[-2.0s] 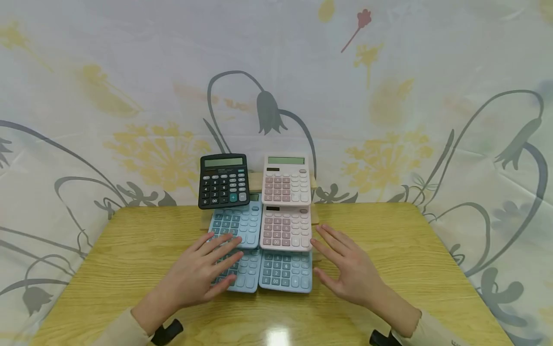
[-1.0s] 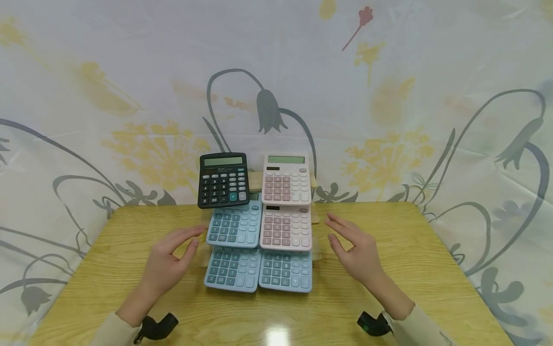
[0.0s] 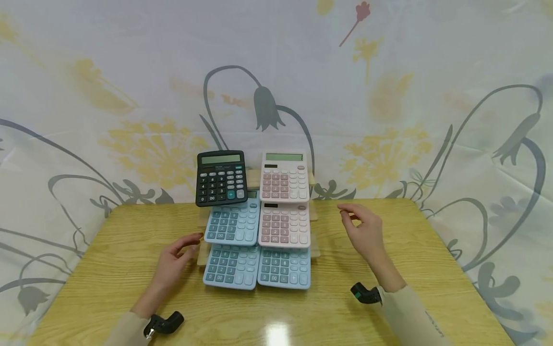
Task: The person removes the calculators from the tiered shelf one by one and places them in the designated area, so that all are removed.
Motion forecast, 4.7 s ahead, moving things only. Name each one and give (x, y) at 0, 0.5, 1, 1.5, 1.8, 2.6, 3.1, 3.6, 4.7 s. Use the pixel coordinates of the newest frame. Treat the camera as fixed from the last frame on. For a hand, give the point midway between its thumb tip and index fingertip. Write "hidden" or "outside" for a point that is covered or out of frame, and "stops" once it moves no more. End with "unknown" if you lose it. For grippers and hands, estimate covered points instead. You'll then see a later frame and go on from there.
left hand: (203, 240) (209, 246) (210, 249) (210, 251) (207, 255) stops
right hand: (342, 208) (337, 205) (332, 200) (322, 194) (317, 193) (310, 189) (307, 188) (307, 189) (311, 191)

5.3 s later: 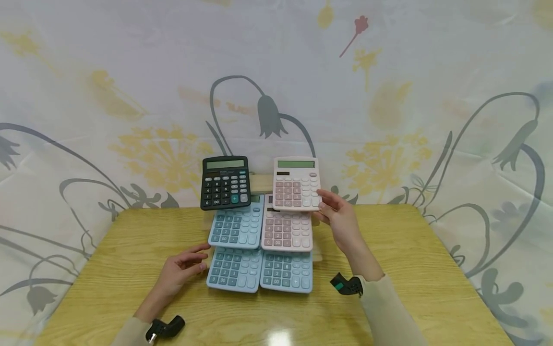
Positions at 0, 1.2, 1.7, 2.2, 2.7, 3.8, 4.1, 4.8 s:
pink calculator: (296, 184) (320, 185) (333, 187) (345, 193) (345, 205) (333, 220) stops
right hand: (320, 197) (345, 200) (357, 200) (368, 206) (368, 217) (355, 230) stops

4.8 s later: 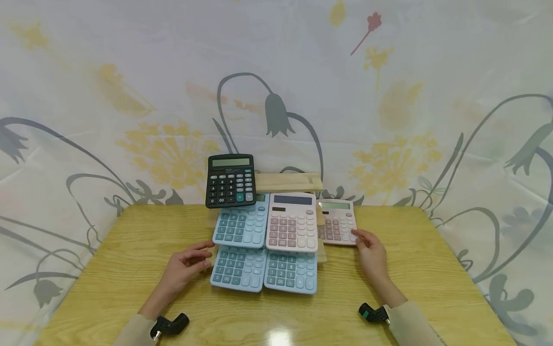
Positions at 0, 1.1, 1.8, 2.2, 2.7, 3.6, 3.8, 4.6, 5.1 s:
right hand: (357, 234) (349, 237) (352, 236) (352, 235) (352, 225) (334, 204) (326, 202) (301, 199) (291, 198)

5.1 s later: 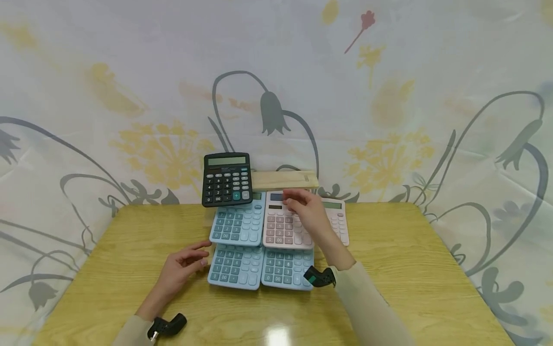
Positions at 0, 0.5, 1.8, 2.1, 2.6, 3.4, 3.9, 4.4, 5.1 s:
black calculator: (227, 179) (227, 179) (227, 180) (228, 180) (228, 180) (232, 183) (239, 183) (253, 182) (276, 182)
right hand: (287, 196) (277, 194) (253, 190) (252, 190) (252, 190) (258, 195) (264, 196) (277, 196) (300, 196)

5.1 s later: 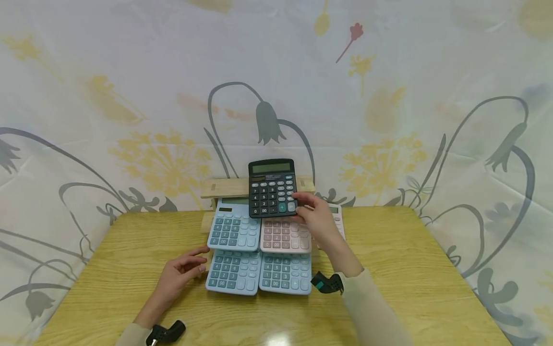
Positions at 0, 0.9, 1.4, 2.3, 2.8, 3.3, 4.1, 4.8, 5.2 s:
black calculator: (272, 187) (308, 186) (326, 186) (350, 199) (362, 209) (365, 218) (368, 225) stops
right hand: (297, 201) (333, 201) (349, 202) (371, 214) (383, 223) (387, 232) (391, 238) (390, 241) (393, 242)

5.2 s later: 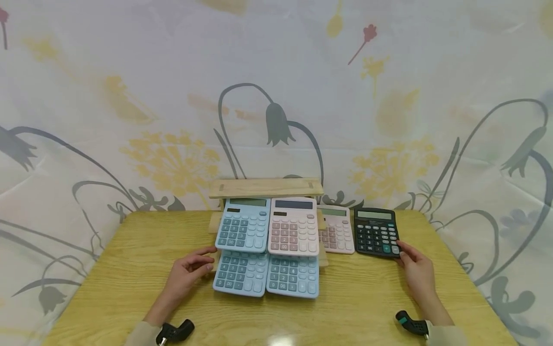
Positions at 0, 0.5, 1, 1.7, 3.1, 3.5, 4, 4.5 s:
right hand: (402, 246) (403, 246) (401, 248) (396, 248) (403, 248) (396, 243) (374, 241) (353, 244)

